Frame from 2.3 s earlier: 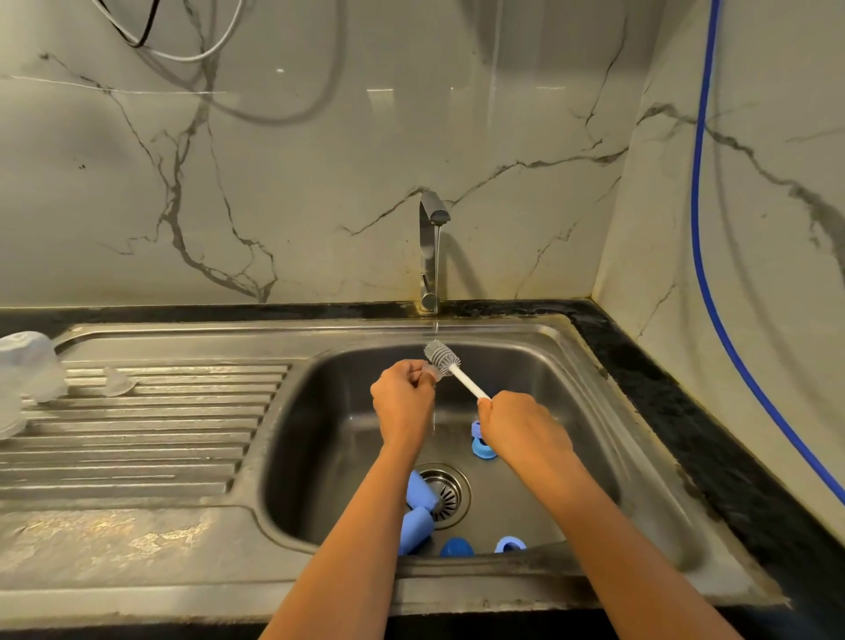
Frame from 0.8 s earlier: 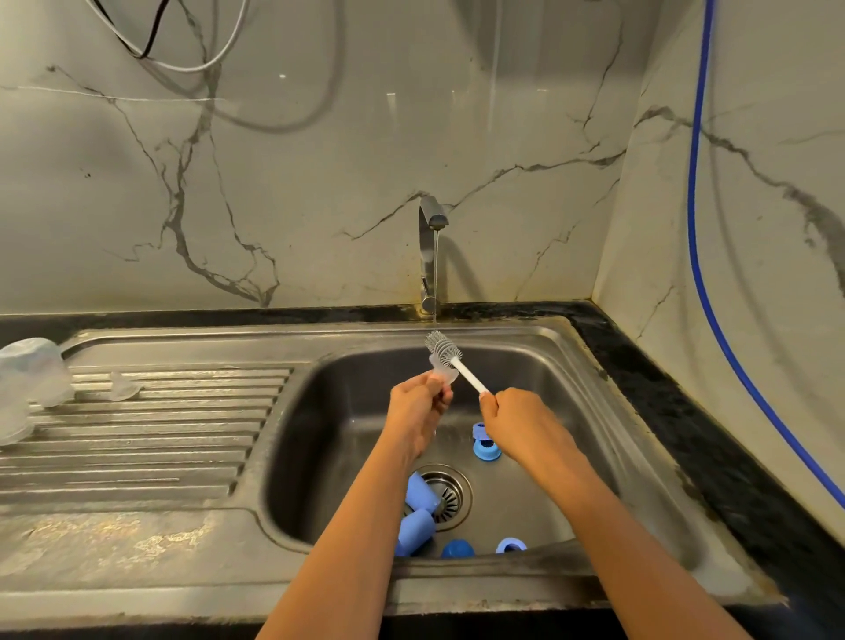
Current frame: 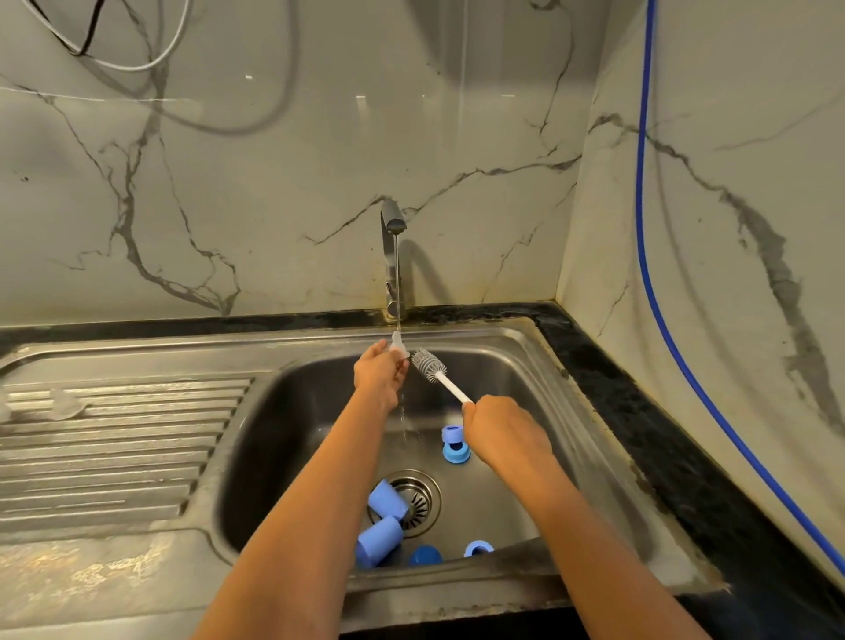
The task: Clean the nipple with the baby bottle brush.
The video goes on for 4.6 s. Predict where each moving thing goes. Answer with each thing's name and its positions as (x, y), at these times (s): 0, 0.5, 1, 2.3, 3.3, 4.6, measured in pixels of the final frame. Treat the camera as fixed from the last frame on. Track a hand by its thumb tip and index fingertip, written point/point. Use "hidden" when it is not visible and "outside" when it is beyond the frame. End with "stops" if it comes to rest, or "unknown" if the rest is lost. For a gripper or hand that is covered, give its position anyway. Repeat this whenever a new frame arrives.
grey and white bottle brush: (458, 393) (466, 394) (470, 388) (402, 429) (408, 469) (407, 478)
clear silicone bottle nipple: (397, 346) (403, 319) (401, 338) (355, 387) (390, 424) (389, 442)
left hand: (403, 353)/(394, 342) (403, 312)/(403, 318) (398, 335)/(419, 342) (358, 388)/(375, 380) (391, 413)/(403, 417) (392, 432)/(399, 435)
right hand: (474, 407)/(478, 416) (484, 422)/(486, 415) (484, 402)/(490, 410) (416, 433)/(431, 465) (411, 475)/(416, 502) (412, 492)/(414, 513)

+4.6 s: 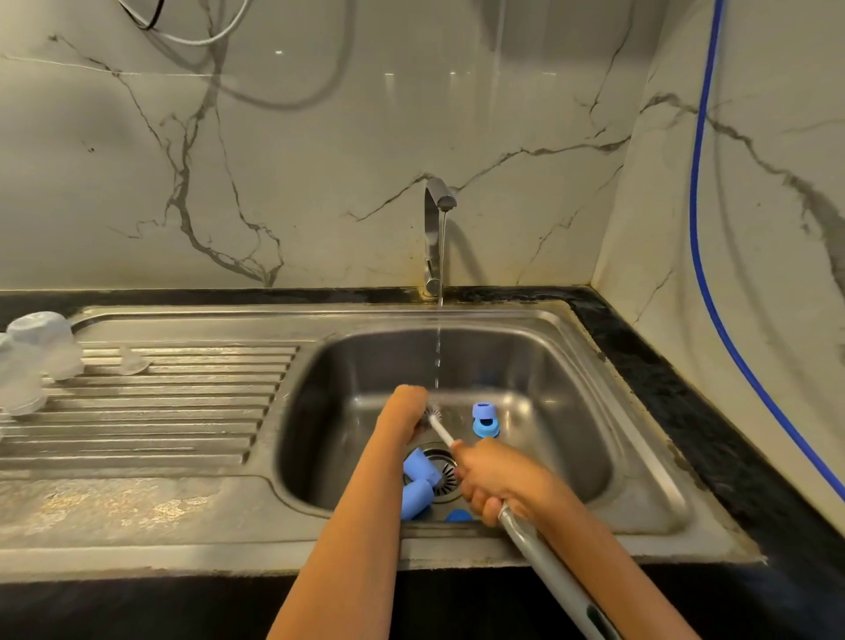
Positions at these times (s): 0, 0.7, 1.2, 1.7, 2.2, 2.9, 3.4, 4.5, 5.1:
grey and white bottle brush: (452, 443) (455, 427) (455, 418) (456, 409) (459, 402) (455, 410) (460, 409) (472, 398) (475, 398)
clear silicone bottle nipple: (429, 412) (431, 386) (393, 334) (434, 364) (444, 305) (448, 308) (437, 305) stops
left hand: (432, 403)/(439, 406) (427, 367)/(443, 375) (396, 317)/(411, 321) (436, 349)/(446, 353) (454, 305)/(451, 308) (450, 299)/(448, 302) (436, 308)/(447, 315) (444, 306)/(447, 283) (440, 303)/(448, 306)
right hand: (455, 457)/(460, 474) (459, 433)/(463, 462) unknown

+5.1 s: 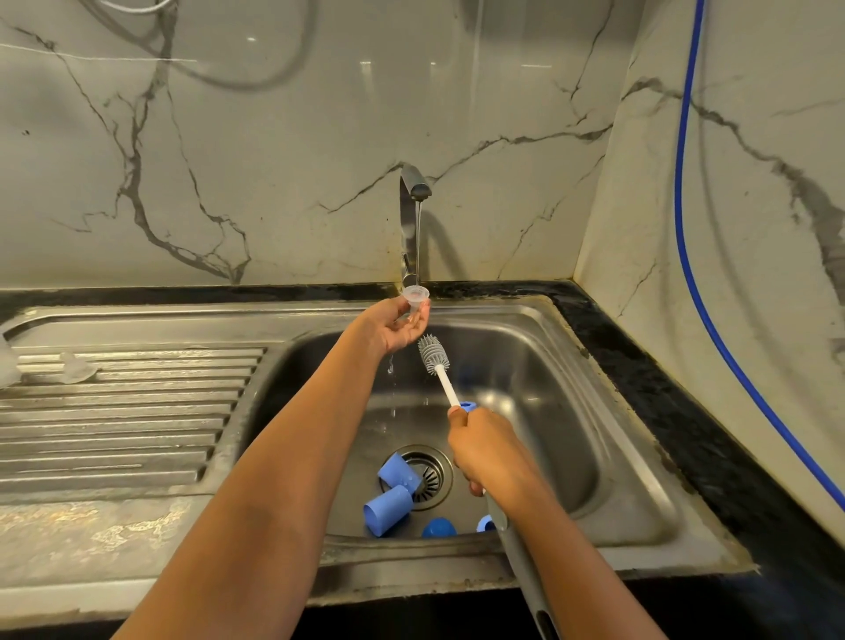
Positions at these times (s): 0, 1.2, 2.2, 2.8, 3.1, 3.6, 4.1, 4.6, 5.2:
grey and white bottle brush: (454, 401) (448, 406) (284, 403) (328, 387) (413, 371) (480, 396) (473, 400) (477, 397) (478, 383)
clear silicone bottle nipple: (415, 297) (366, 330) (31, 391) (41, 397) stops
clear silicone bottle nipple: hidden hidden hidden hidden hidden hidden hidden (431, 474) (419, 333)
left hand: (417, 299)/(426, 302) (361, 322)/(365, 313) (25, 379)/(17, 373) (122, 354)/(93, 331) (257, 342)/(246, 325) (394, 410)/(395, 405) (412, 457)/(409, 449) (431, 460)/(425, 453) (417, 321)/(424, 332)
right hand: (457, 404)/(456, 431) (450, 413)/(448, 440) (290, 406)/(285, 437) (331, 388)/(329, 419) (415, 373)/(415, 397) (482, 404)/(483, 417) (478, 415)/(479, 422) (482, 414)/(479, 423) (481, 394)/(475, 411)

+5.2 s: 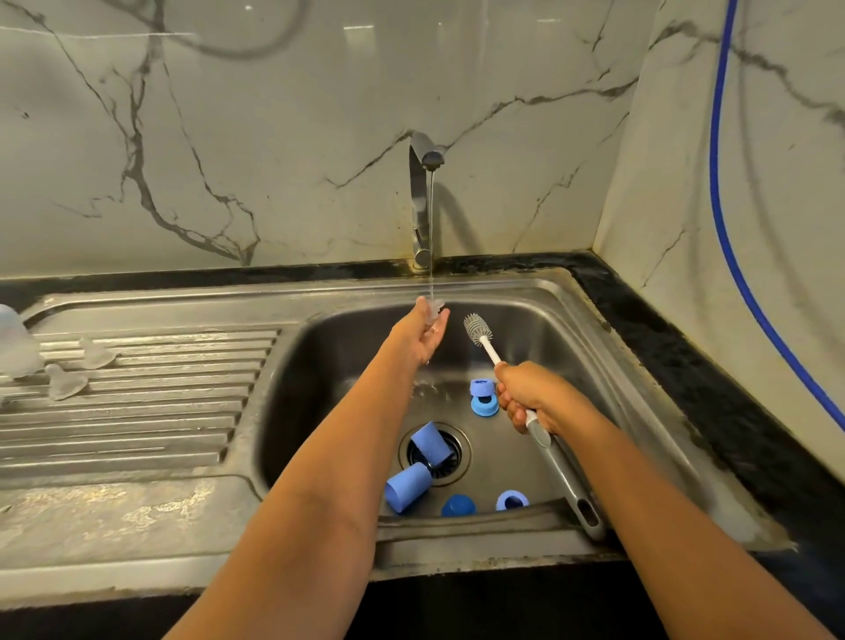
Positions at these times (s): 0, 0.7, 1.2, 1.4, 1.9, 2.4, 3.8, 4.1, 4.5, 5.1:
grey and white bottle brush: (496, 360) (489, 356) (466, 371) (460, 371) (466, 365) (460, 373) (448, 372) (458, 363) (448, 375) (462, 369)
clear silicone bottle nipple: (433, 310) (441, 319) (425, 341) (409, 337) (422, 336) (405, 335) (400, 332) (411, 328) (390, 328) (402, 321)
left hand: (431, 298)/(439, 309) (445, 324)/(445, 319) (425, 346)/(432, 347) (412, 345)/(415, 344) (435, 349)/(439, 341) (404, 331)/(415, 333) (402, 330)/(409, 325) (412, 331)/(422, 326) (395, 328)/(405, 327) (406, 322)/(407, 320)
right hand: (499, 371)/(494, 389) (494, 363)/(491, 391) (470, 375)/(475, 409) (463, 375)/(469, 410) (471, 371)/(472, 404) (463, 376)/(470, 416) (454, 377)/(460, 412) (462, 368)/(467, 402) (455, 379)/(460, 416) (469, 377)/(474, 410)

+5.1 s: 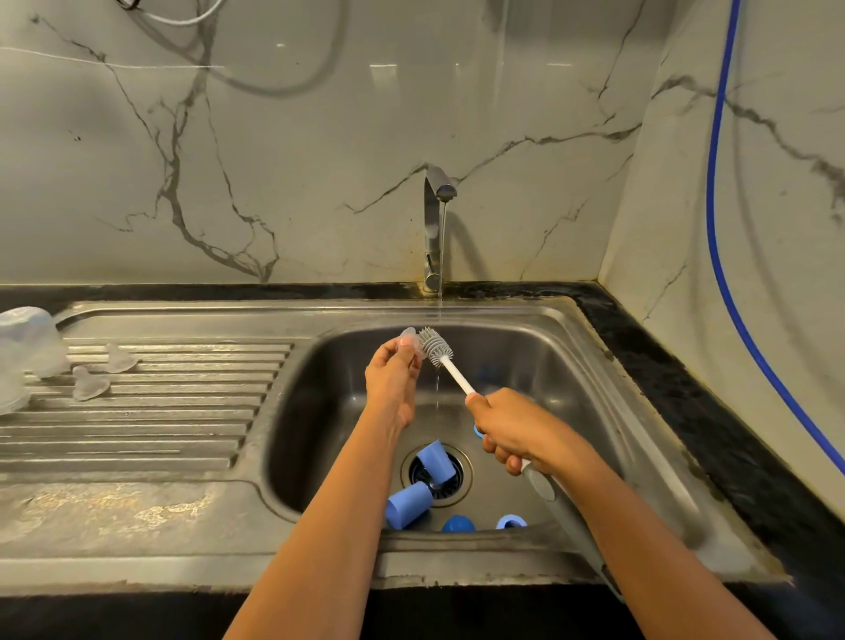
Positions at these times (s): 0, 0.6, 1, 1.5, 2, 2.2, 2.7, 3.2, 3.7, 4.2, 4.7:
grey and white bottle brush: (466, 388) (465, 391) (461, 397) (470, 389) (478, 386) (470, 393) (471, 392) (468, 395) (461, 395) (469, 385) (503, 384)
clear silicone bottle nipple: (411, 340) (409, 340) (410, 343) (423, 343) (429, 348) (419, 347) (422, 347) (414, 357) (406, 349) (416, 340) (417, 327)
left hand: (415, 341)/(416, 340) (406, 341)/(412, 345) (404, 343)/(409, 348) (417, 335)/(428, 356) (425, 345)/(433, 353) (416, 345)/(423, 348) (416, 341)/(430, 355) (416, 362)/(424, 359) (402, 347)/(410, 347) (415, 343)/(426, 344) (414, 330)/(420, 329)
right hand: (473, 396)/(477, 429) (470, 395)/(474, 431) (469, 403)/(468, 432) (474, 394)/(478, 429) (484, 389)/(485, 420) (478, 397)/(482, 427) (477, 397)/(482, 426) (477, 401)/(479, 428) (472, 398)/(474, 427) (475, 389)/(479, 422) (512, 399)/(509, 407)

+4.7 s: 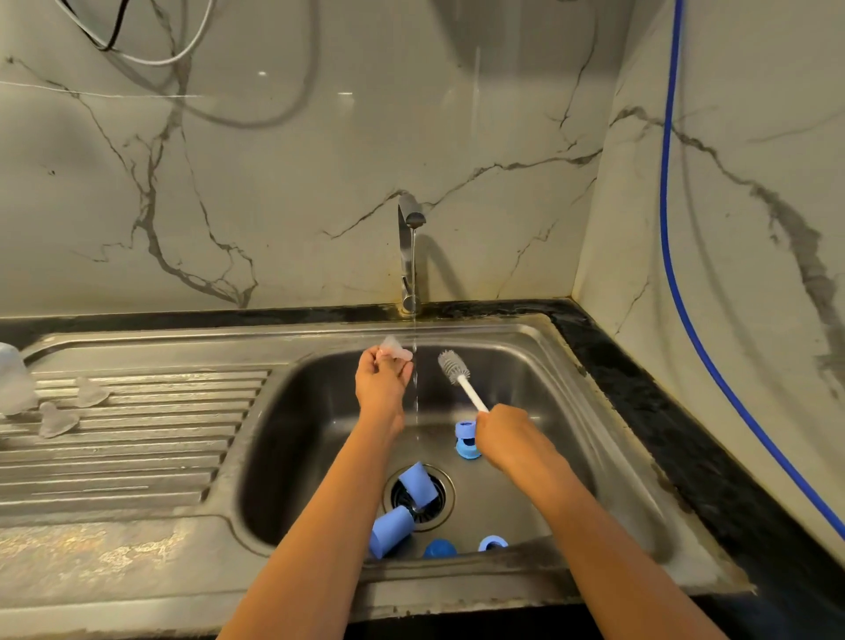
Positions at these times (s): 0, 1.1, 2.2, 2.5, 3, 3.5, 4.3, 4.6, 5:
grey and white bottle brush: (478, 404) (487, 393) (453, 421) (444, 409) (437, 425) (432, 409) (433, 419) (430, 436) (431, 411)
clear silicone bottle nipple: (393, 350) (411, 350) (395, 389) (395, 363) (409, 389) (395, 357) (405, 378) (410, 403) (398, 359)
left hand: (390, 353)/(396, 351) (410, 357)/(418, 340) (395, 377)/(410, 382) (392, 355)/(410, 345) (406, 372)/(414, 374) (386, 350)/(403, 351) (402, 355)/(408, 363) (401, 373)/(427, 392) (397, 343)/(409, 347)
right hand: (487, 418)/(485, 427) (493, 400)/(492, 418) (460, 422)/(470, 445) (448, 413)/(462, 442) (439, 434)/(447, 457) (426, 406)/(449, 422) (435, 425)/(446, 448) (432, 452)/(437, 474) (427, 414)/(444, 433)

